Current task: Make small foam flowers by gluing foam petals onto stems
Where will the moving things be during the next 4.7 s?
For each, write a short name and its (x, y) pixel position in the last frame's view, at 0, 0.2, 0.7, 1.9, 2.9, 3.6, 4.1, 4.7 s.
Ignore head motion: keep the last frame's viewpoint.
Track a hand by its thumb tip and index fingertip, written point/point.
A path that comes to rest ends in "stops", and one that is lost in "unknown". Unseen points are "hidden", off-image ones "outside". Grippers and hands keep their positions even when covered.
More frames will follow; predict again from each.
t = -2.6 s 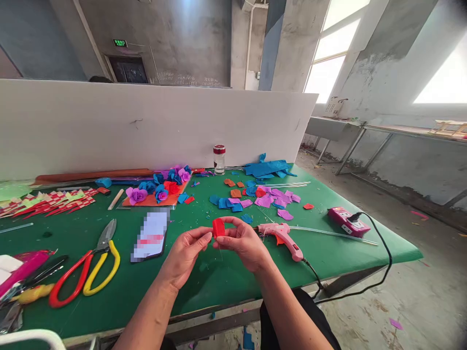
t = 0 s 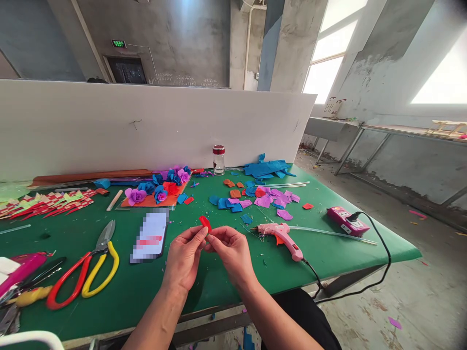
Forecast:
red foam flower bud on a thin stem: (206, 225) (207, 225) (202, 223) (198, 227) (202, 225) (194, 226) (191, 228) (191, 229)
left hand: (208, 229)/(207, 228) (210, 229)/(211, 227) (208, 229)/(208, 232) (209, 232)/(201, 241) (208, 232)/(207, 239) (204, 233)/(195, 241) stops
right hand: (208, 235)/(210, 236) (210, 233)/(211, 236) (204, 240)/(209, 239) (203, 249)/(206, 251) (203, 247)/(207, 253) (212, 237)/(214, 237) (248, 215)/(245, 224) (210, 242)/(209, 240)

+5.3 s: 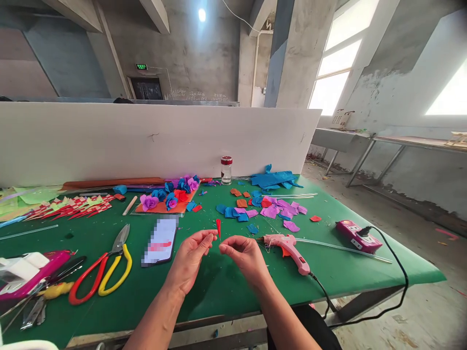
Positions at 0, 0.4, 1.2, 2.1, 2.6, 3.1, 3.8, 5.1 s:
red foam flower bud on a thin stem: (219, 228) (215, 232) (195, 224) (173, 230) (212, 246) (202, 242) (211, 247) (221, 250)
red foam petal: (197, 208) (197, 208) (197, 208) (197, 211) (225, 258) (225, 249) (229, 266) (232, 270)
left hand: (212, 235)/(217, 232) (217, 240)/(218, 238) (199, 232)/(200, 232) (188, 232)/(187, 228) (227, 257)/(221, 260) (220, 244)/(217, 249) (230, 257)/(227, 263) (230, 260)/(228, 268)
right hand: (220, 246)/(220, 251) (217, 251)/(218, 255) (220, 209)/(218, 214) (200, 211)/(201, 212) (230, 263)/(225, 251) (224, 256)/(226, 255) (229, 269)/(236, 273) (292, 257)/(286, 255)

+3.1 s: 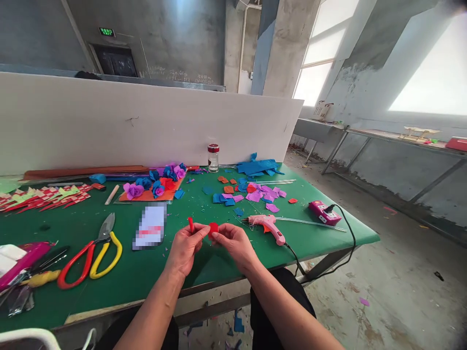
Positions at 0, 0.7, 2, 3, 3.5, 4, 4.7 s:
red foam flower bud on a thin stem: (191, 225) (200, 228) (209, 231) (212, 233) stops
red foam petal: (213, 229) (217, 243) (219, 248) (217, 251) stops
pink hot glue gun: (268, 225) (268, 225) (266, 225) (241, 239) (236, 241) stops
left hand: (208, 225)/(206, 230) (218, 235)/(215, 241) (218, 240)/(216, 247) (214, 245)/(214, 251) stops
right hand: (213, 234)/(214, 234) (217, 245)/(223, 248) (271, 232)/(266, 231) (246, 252)/(237, 245) (242, 253)/(235, 248) (241, 253)/(237, 254) (240, 253)/(240, 260)

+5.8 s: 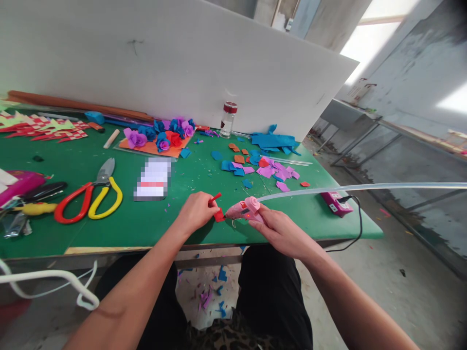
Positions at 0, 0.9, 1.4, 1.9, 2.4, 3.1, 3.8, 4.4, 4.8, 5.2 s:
red foam flower bud on a thin stem: (215, 198) (215, 199) (215, 198) (215, 198) (215, 198) (215, 198) (216, 198) (213, 196) (201, 190) (201, 190)
pink hot glue gun: (247, 209) (241, 209) (240, 209) (245, 208) (245, 206) (240, 208) (244, 208) (263, 204) (271, 199) (262, 202)
right hand: (251, 221)/(249, 226) (247, 221)/(244, 226) (245, 221)/(246, 228) (249, 220)/(248, 226) (251, 217)/(252, 222) (245, 220)/(247, 226) (250, 220)/(242, 219) (264, 211)/(260, 211) (273, 203)/(273, 209) (262, 202)/(267, 209)

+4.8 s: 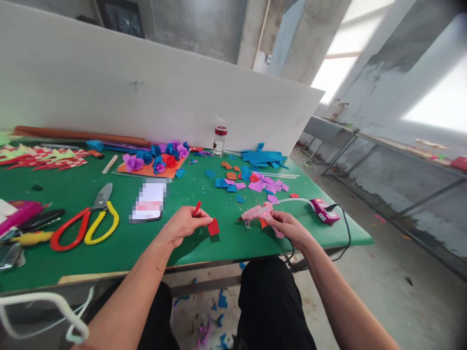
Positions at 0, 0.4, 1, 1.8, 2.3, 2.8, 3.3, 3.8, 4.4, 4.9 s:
red foam flower bud on a thin stem: (197, 209) (196, 209) (193, 210) (192, 195) (200, 193) (209, 196) (215, 198) stops
red foam petal: (213, 227) (213, 228) (208, 227) (233, 201) (221, 194) (224, 194) (220, 196) stops
left hand: (215, 220)/(208, 225) (215, 219)/(209, 225) (210, 218)/(206, 226) (203, 205)/(205, 202) (204, 202)/(198, 205) (215, 208)/(209, 210) (219, 210)/(214, 213) stops
right hand: (264, 217)/(266, 223) (255, 217)/(261, 223) (212, 224)/(206, 232) (236, 202)/(231, 208) (224, 192)/(220, 199) (228, 194)/(222, 200) (225, 197)/(219, 203) (224, 197)/(217, 201) (223, 198)/(215, 202) (223, 199)/(218, 207)

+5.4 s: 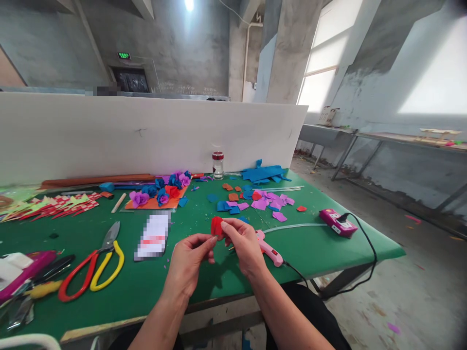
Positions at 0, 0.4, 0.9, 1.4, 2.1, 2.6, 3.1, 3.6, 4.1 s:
red foam flower bud on a thin stem: (214, 228) (214, 228) (208, 234) (206, 234) (203, 237) (200, 236) (202, 232) stops
red foam petal: (217, 227) (217, 226) (210, 233) (208, 233) (204, 236) (201, 235) (203, 231) stops
left hand: (219, 237)/(216, 241) (221, 241)/(217, 240) (206, 236)/(212, 234) (206, 240)/(209, 236) (206, 244)/(209, 239) (206, 238)/(203, 233) (204, 238)/(204, 234) (205, 236)/(201, 236) (206, 238)/(205, 246)
right hand: (221, 224)/(217, 226) (214, 236)/(217, 221) (207, 243)/(209, 228) (207, 244)/(208, 231) (205, 246)/(204, 233) (201, 244)/(203, 242) (205, 239)/(207, 242) (201, 242)/(200, 243) (202, 241)/(211, 244)

